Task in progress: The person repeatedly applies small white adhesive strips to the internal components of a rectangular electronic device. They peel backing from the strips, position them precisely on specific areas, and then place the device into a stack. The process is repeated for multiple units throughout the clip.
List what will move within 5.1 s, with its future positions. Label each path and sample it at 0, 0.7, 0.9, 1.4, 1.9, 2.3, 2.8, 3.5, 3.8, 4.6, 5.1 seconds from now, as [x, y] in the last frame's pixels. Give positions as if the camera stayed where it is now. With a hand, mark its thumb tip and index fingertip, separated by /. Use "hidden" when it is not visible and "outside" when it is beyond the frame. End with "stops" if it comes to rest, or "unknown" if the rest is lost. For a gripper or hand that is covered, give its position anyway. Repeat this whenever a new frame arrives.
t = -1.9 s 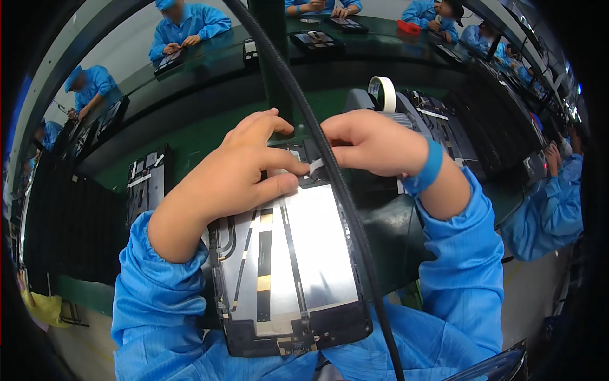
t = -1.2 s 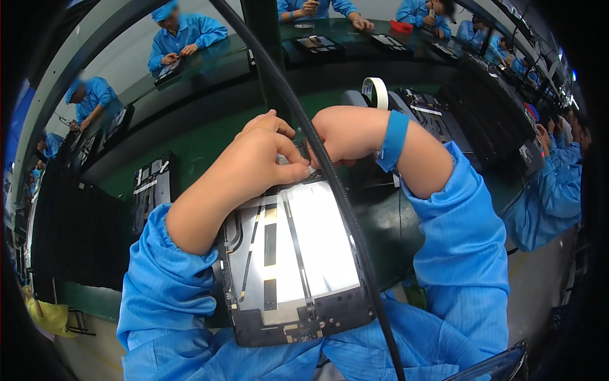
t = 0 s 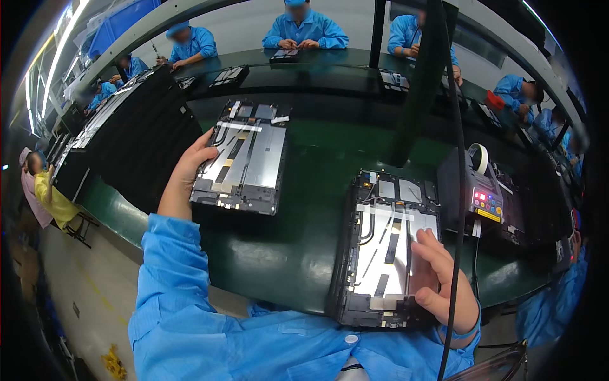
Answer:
open tablet with silver backplate: [243, 157] [246, 160] [244, 159] [239, 155] [248, 152] [249, 156] stops
small white adhesive strip: [280, 120] [276, 132] [273, 132] [268, 129] [270, 129] stops
small white adhesive strip: [477, 229] [477, 229] [477, 229] [477, 229] [470, 224] [469, 233] [475, 225] [476, 232] [476, 231] [435, 264] [412, 273]
small white adhesive strip: hidden hidden hidden hidden hidden hidden hidden hidden hidden [449, 238] [444, 268]
left hand: [216, 151]/[219, 128] [225, 156]/[228, 142] [223, 156]/[224, 141] [218, 155]/[219, 143] [232, 207]/[251, 164] [237, 201]/[252, 168] [257, 174]/[258, 152] [283, 131]/[268, 119] [281, 131]/[268, 121] [394, 232]/[397, 215] [404, 276]/[406, 274]
right hand: [407, 302]/[414, 249] [400, 315]/[404, 269] [413, 305]/[416, 269] [454, 295]/[457, 275] [474, 225]/[462, 231] [478, 226]/[469, 229] [477, 228]/[469, 231] [477, 237]/[471, 241] [478, 237]/[471, 242] [452, 248]/[441, 251] [432, 284]/[430, 266]

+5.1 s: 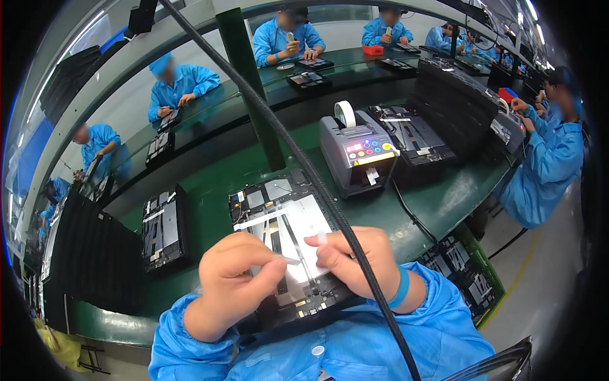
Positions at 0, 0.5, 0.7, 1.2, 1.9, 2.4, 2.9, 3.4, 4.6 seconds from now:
small white adhesive strip: [289, 260] [317, 248] [327, 244] [240, 176] [213, 204] [224, 202] hidden hidden [226, 206]
small white adhesive strip: [322, 239] [330, 248] [348, 227] [274, 159] [226, 190] [235, 184] [241, 200] [239, 195] hidden
left hand: [281, 267]/[279, 264] [257, 255]/[254, 250] [234, 237]/[232, 235] [236, 232]/[232, 223] [245, 236]/[241, 224] [243, 232]/[247, 219] [243, 233]/[247, 220] [244, 234]/[248, 220] [255, 258]/[245, 234]
right hand: [315, 260]/[306, 245] [320, 265]/[326, 262] [339, 253]/[337, 248] [283, 212]/[269, 179] [246, 206]/[235, 195] [244, 197]/[247, 190] [256, 211]/[259, 194] [256, 209]/[257, 194] [262, 238]/[266, 235]

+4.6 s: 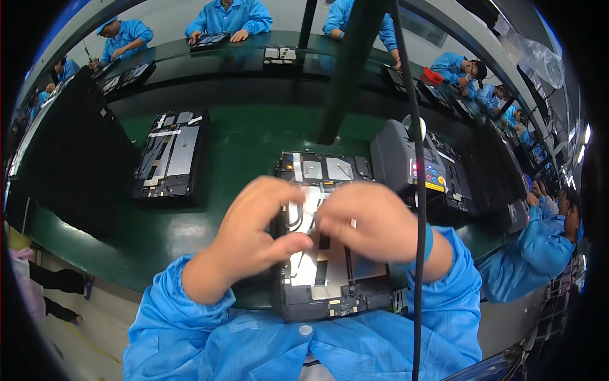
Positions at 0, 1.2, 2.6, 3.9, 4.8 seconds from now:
open tablet with silver backplate: [333, 234] [323, 240] [326, 246] [158, 140] [164, 147]
small white adhesive strip: [297, 168] hidden hidden [150, 97] [158, 113]
small white adhesive strip: hidden [352, 156] [355, 186] [190, 101] [191, 113]
left hand: [309, 241]/[306, 209] [337, 197]/[348, 180] [347, 183]/[349, 179] [124, 144]/[129, 120] [134, 145]/[132, 127]
right hand: [323, 220]/[323, 218] [375, 196]/[373, 165] [359, 180]/[366, 184] [343, 321]/[333, 305] [339, 364]/[354, 349]

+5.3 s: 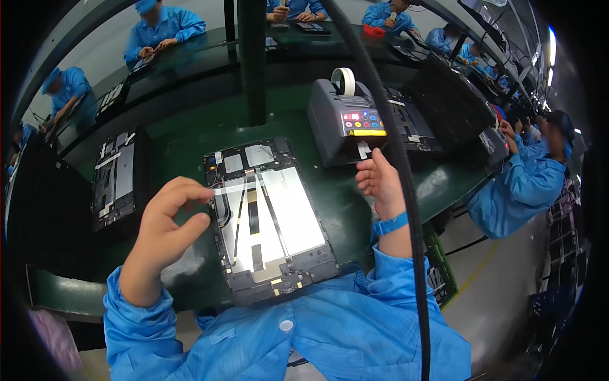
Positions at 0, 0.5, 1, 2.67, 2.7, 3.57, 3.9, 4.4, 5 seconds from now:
small white adhesive strip: [363, 150] [323, 186] [246, 238] [225, 179] [225, 179] [218, 170] [219, 174] [221, 167] [217, 165]
small white adhesive strip: hidden hidden [264, 237] [225, 170] [226, 169] [208, 149] [225, 149] [222, 136] [229, 218]
left hand: [202, 219]/[209, 195] [246, 229]/[251, 210] [251, 248]/[246, 236] [224, 207]/[222, 184] [224, 206]/[222, 184] [222, 207]/[223, 184] [222, 205]/[225, 185] [221, 203]/[224, 185] [240, 229]/[228, 209]
right hand: [373, 148]/[361, 164] [326, 195]/[323, 203] [266, 237]/[262, 225] [234, 175]/[234, 166] [234, 175]/[235, 165] [230, 172]/[232, 158] [227, 162]/[234, 160] [229, 169]/[237, 150] [242, 223]/[248, 217]

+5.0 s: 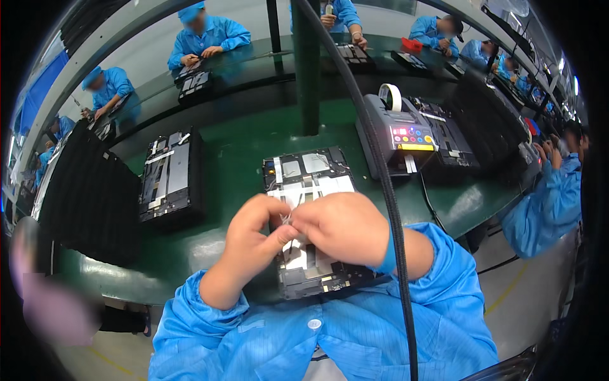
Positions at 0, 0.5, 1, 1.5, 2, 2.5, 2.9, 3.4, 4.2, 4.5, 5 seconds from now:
open tablet with silver backplate: [317, 221] [317, 221] [309, 238] [303, 241] [303, 241] [304, 243] [303, 243] [300, 243] [159, 172] stops
small white adhesive strip: [278, 170] hidden hidden hidden hidden hidden hidden [259, 188] [143, 141] stops
small white adhesive strip: [286, 219] [322, 210] [351, 202] [323, 142] [319, 191] [319, 189] [322, 189] [326, 187] [178, 131] stops
left hand: [296, 229]/[286, 210] [340, 198]/[348, 168] [322, 210]/[332, 186] [309, 209]/[317, 188] [308, 200]/[311, 186] [314, 190]/[310, 186] [314, 193]/[311, 186] [249, 258]/[246, 222] [136, 177]/[138, 159] [136, 180]/[140, 160] [138, 185]/[141, 170]
right hand: [299, 224]/[303, 220] [374, 202]/[371, 200] [339, 248]/[348, 207] [323, 179]/[328, 150] [327, 184]/[331, 181] [326, 185]/[333, 180] [326, 183]/[350, 177] [350, 268]/[352, 211] [321, 273]/[307, 231] [335, 270]/[324, 234] [362, 245]/[357, 220]

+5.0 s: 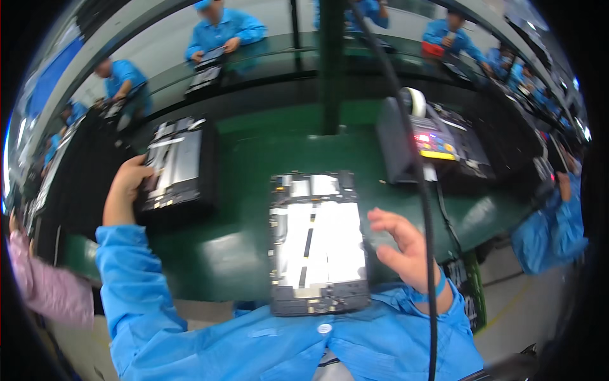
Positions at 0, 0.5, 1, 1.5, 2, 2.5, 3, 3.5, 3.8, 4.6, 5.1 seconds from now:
small white adhesive strip: [429, 172] [425, 168] [335, 257] [302, 236] [288, 232] [264, 163] [257, 169] [274, 166] [281, 174] [270, 195] [277, 190]
small white adhesive strip: hidden hidden hidden [319, 243] [309, 200] [283, 152] [259, 157] [276, 153] [276, 150] [255, 156] [284, 157]
left hand: [152, 173]/[155, 159] [141, 164]/[139, 155] [303, 274]/[305, 252] [313, 261]/[310, 252] [305, 249]/[302, 240] [264, 209]/[272, 198] [265, 216]/[276, 204] [262, 208]/[280, 194] [262, 209]/[284, 195] [261, 211]/[282, 195] [257, 213]/[281, 195]
right hand: [378, 250]/[375, 225] [427, 171]/[422, 176] [347, 257]/[350, 256] [321, 250]/[320, 222] [313, 250]/[309, 201] [299, 200]/[280, 160] [287, 179]/[265, 160] [295, 185]/[283, 157] [297, 175]/[277, 154] [285, 190]/[264, 158] [290, 184]/[288, 161]

